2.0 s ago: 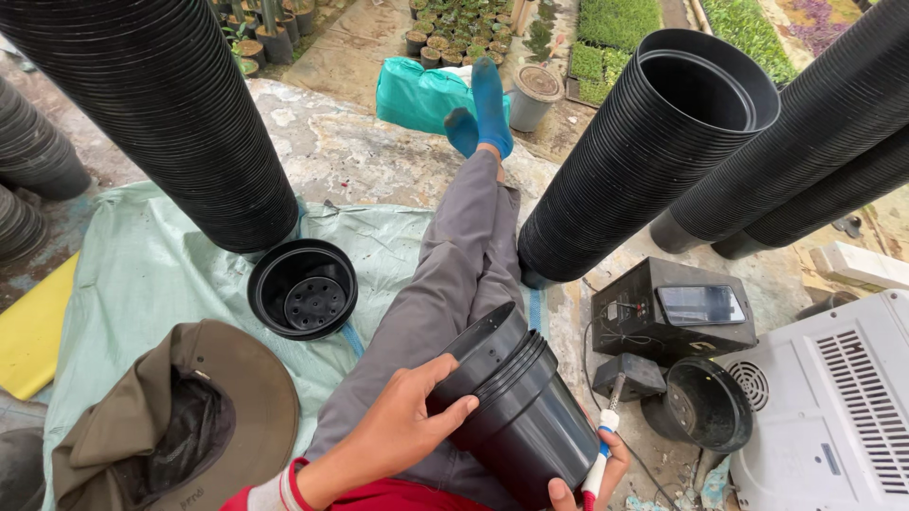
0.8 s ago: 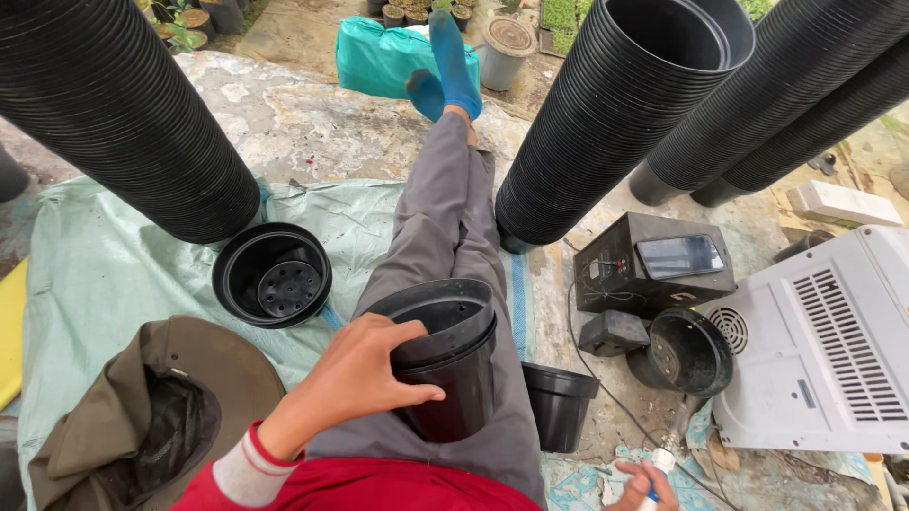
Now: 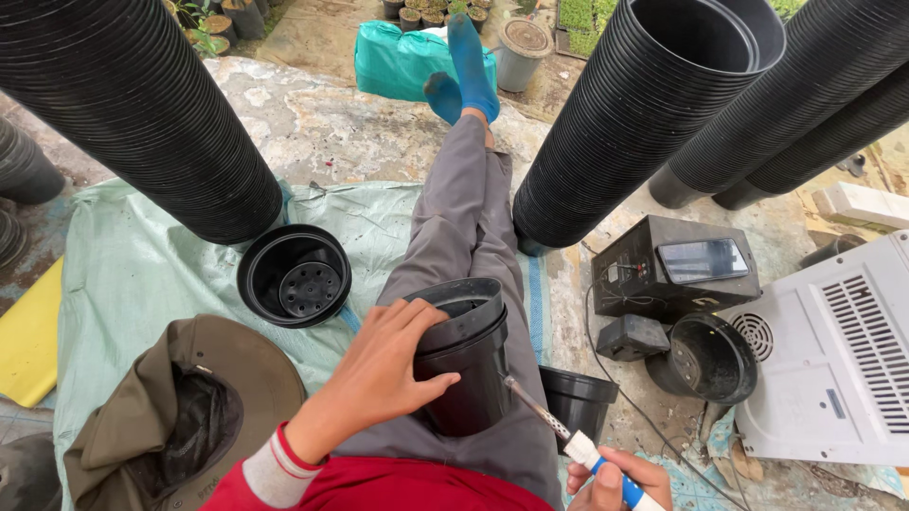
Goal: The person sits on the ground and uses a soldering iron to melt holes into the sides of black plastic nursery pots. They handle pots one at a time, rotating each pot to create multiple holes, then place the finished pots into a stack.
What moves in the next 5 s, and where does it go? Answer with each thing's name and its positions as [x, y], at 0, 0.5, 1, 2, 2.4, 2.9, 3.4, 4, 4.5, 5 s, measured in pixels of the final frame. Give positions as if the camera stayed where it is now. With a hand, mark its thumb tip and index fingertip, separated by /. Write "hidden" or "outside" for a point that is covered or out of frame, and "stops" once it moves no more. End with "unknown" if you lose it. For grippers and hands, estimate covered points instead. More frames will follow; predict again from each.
soldering iron with white and blue handle: [585, 453] [553, 438] [543, 432] [539, 435] [532, 428] [526, 426] [592, 449] [559, 323] [559, 351] [587, 457]
worn grey-black plastic pot: [452, 312] [445, 318] [442, 318] [442, 319] [440, 321] [442, 323] [444, 318] [470, 339] [478, 346] [442, 324]
black plastic nursery pot: [466, 380] [460, 385] [458, 385] [458, 386] [457, 390] [457, 391] [459, 386] [473, 410] [465, 421] [480, 385]
left hand: [452, 380]/[443, 325] [454, 365]/[439, 341] [454, 367]/[438, 351] [457, 367]/[438, 358] [458, 369]/[436, 366] [457, 371]/[437, 367] [445, 371]/[428, 362] [421, 374]/[430, 343] [488, 390]/[473, 353] [458, 379]/[445, 343]
right hand: [606, 462]/[614, 456] [570, 444]/[579, 441] [559, 437]/[567, 433] [550, 439]/[562, 433] [533, 428]/[548, 426] [527, 427]/[546, 424] [598, 439]/[608, 420] [535, 332]/[547, 322] [533, 357]/[550, 345] [618, 473]/[620, 460]

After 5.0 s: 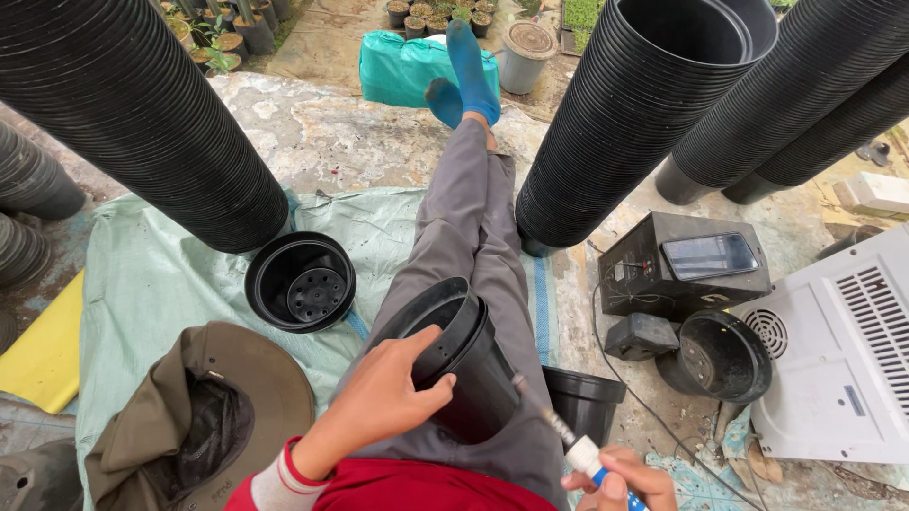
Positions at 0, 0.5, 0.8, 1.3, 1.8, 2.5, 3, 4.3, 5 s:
soldering iron with white and blue handle: [584, 456] [543, 442] [532, 440] [524, 439] [514, 428] [510, 432] [601, 425] [512, 400] [547, 464]
worn grey-black plastic pot: [432, 324] [426, 325] [423, 325] [422, 326] [417, 329] [413, 339] [426, 325] [427, 324] [418, 340]
black plastic nursery pot: [470, 383] [468, 384] [464, 384] [463, 385] [459, 387] [458, 398] [461, 386] [451, 395] [438, 407]
left hand: [448, 378]/[435, 342] [446, 376]/[439, 362] [442, 376]/[440, 354] [441, 377]/[434, 340] [437, 379]/[429, 357] [434, 399]/[428, 349] [419, 395]/[423, 370] [438, 365]/[425, 346] [422, 397]/[394, 396]
right hand: [614, 471]/[617, 458] [566, 447]/[562, 441] [551, 443]/[549, 439] [539, 438]/[542, 437] [519, 422]/[524, 425] [517, 425]/[523, 430] [604, 423]/[603, 404] [494, 431]/[501, 408] [582, 470]/[574, 460]

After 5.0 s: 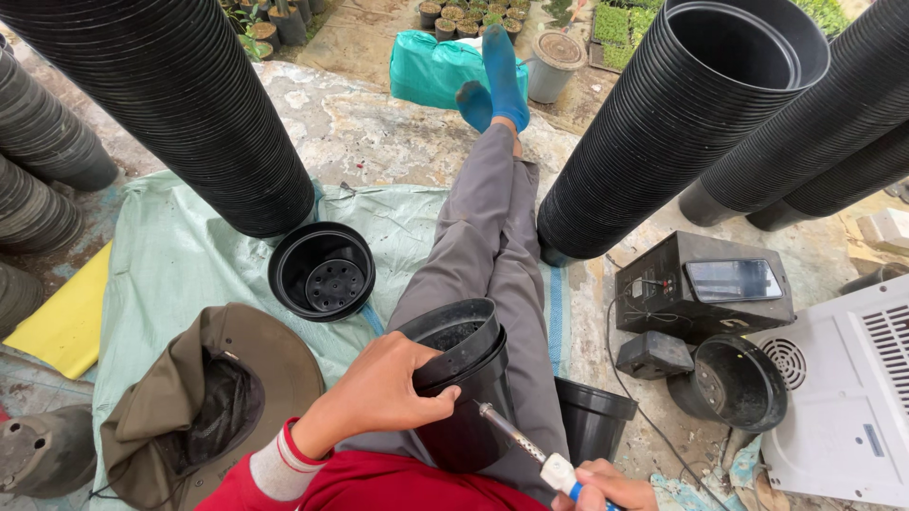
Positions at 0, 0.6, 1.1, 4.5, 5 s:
soldering iron with white and blue handle: [560, 474] [543, 465] [533, 464] hidden hidden
worn grey-black plastic pot: [450, 338] [445, 338] [443, 339] [633, 315] [516, 321]
black plastic nursery pot: [592, 422] [592, 422] [592, 422] [634, 374] [528, 386]
left hand: [451, 395]/[422, 391] [445, 396]/[436, 385] [447, 395]/[434, 391] [617, 383]/[641, 338] [513, 401]/[516, 347]
right hand: [595, 484]/[587, 472] [565, 478]/[560, 466] [547, 483]/[545, 463] unknown

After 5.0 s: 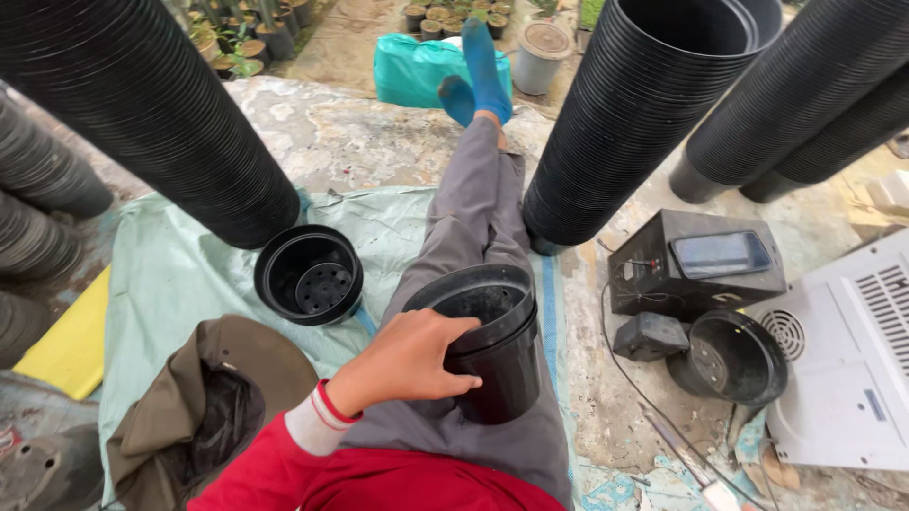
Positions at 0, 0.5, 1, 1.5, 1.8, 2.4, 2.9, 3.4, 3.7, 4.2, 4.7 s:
soldering iron with white and blue handle: hidden [636, 469] [568, 446] [552, 440] [549, 438] [541, 436] [531, 426] [586, 447] [619, 401] [521, 349] [526, 379]
worn grey-black plastic pot: [476, 305] [448, 314] [444, 311] [442, 312] [441, 313] [440, 314] [434, 316] [438, 302] [434, 293] [428, 309] [440, 308]
black plastic nursery pot: [496, 369] [475, 378] [475, 373] [478, 372] [475, 373] [475, 374] [473, 375] [471, 357] [476, 340] [462, 362] [473, 370]
left hand: [476, 384]/[479, 331] [463, 382]/[456, 356] [468, 362]/[449, 360] [464, 361]/[434, 369] [463, 362]/[435, 371] [466, 362]/[436, 371] [462, 363]/[435, 370] [444, 356]/[424, 351] [414, 358]/[415, 324] [425, 365]/[426, 334] [478, 351]/[448, 330]

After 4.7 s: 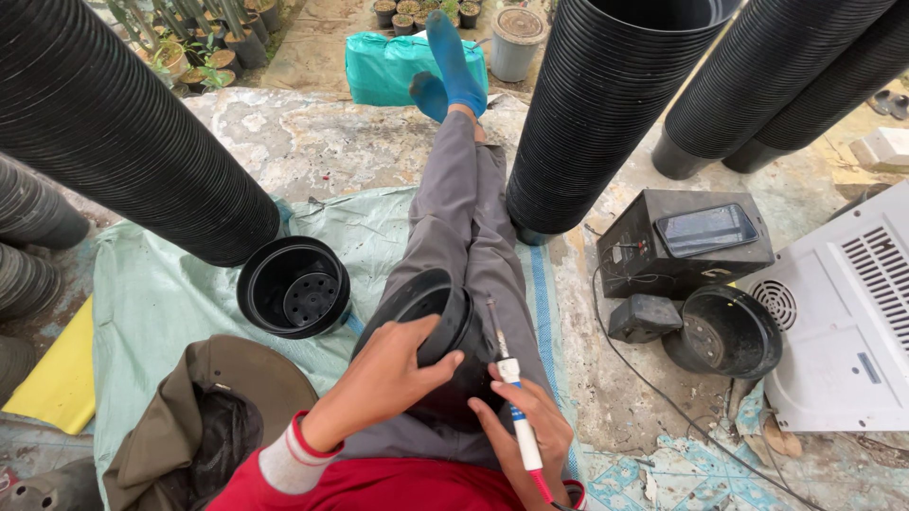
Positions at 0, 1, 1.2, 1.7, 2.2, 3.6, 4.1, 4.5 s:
soldering iron with white and blue handle: [511, 380] [567, 431] [554, 462] [523, 455] [520, 454] [511, 449] [530, 348] [478, 376]
worn grey-black plastic pot: [418, 317] [406, 328] [400, 327] [402, 328] [399, 328] [399, 330] [419, 322] [393, 325]
black plastic nursery pot: [457, 376] [442, 388] [434, 388] [435, 387] [433, 386] [435, 388] [463, 374] [420, 392]
left hand: [458, 357]/[428, 339] [418, 389]/[415, 370] [415, 386]/[412, 370] [417, 388]/[416, 364] [415, 391]/[411, 375] [412, 391]/[414, 365] [387, 382]/[402, 342] [421, 352]/[401, 348]
right hand: [473, 406]/[498, 382] [580, 460]/[594, 442] [562, 475]/[548, 465] [550, 468]/[557, 451] [542, 467]/[550, 451] [523, 444]/[528, 434] [494, 383]/[529, 336] [434, 435]/[465, 379]

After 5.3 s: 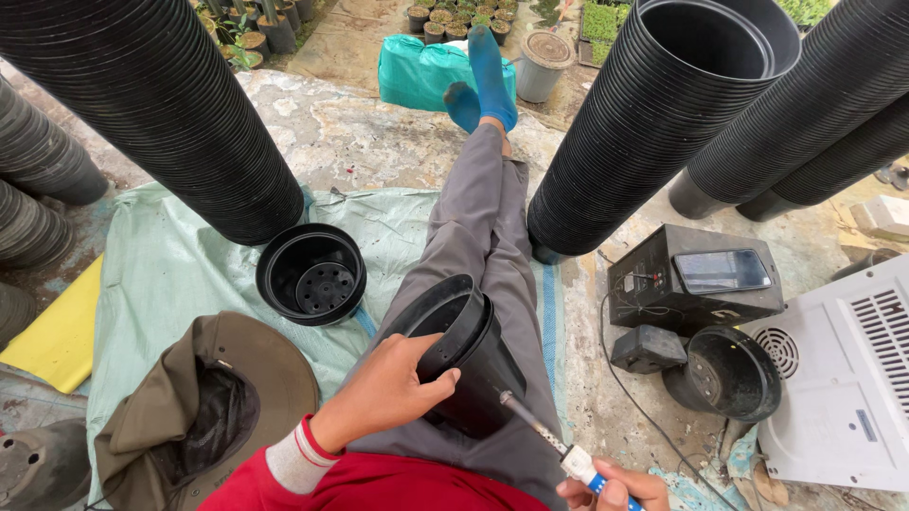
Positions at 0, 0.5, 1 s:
soldering iron with white and blue handle: [578, 464] [546, 450] [540, 447]
right hand: [613, 478]/[609, 468] [575, 457]/[571, 453] [564, 453]/[564, 450]

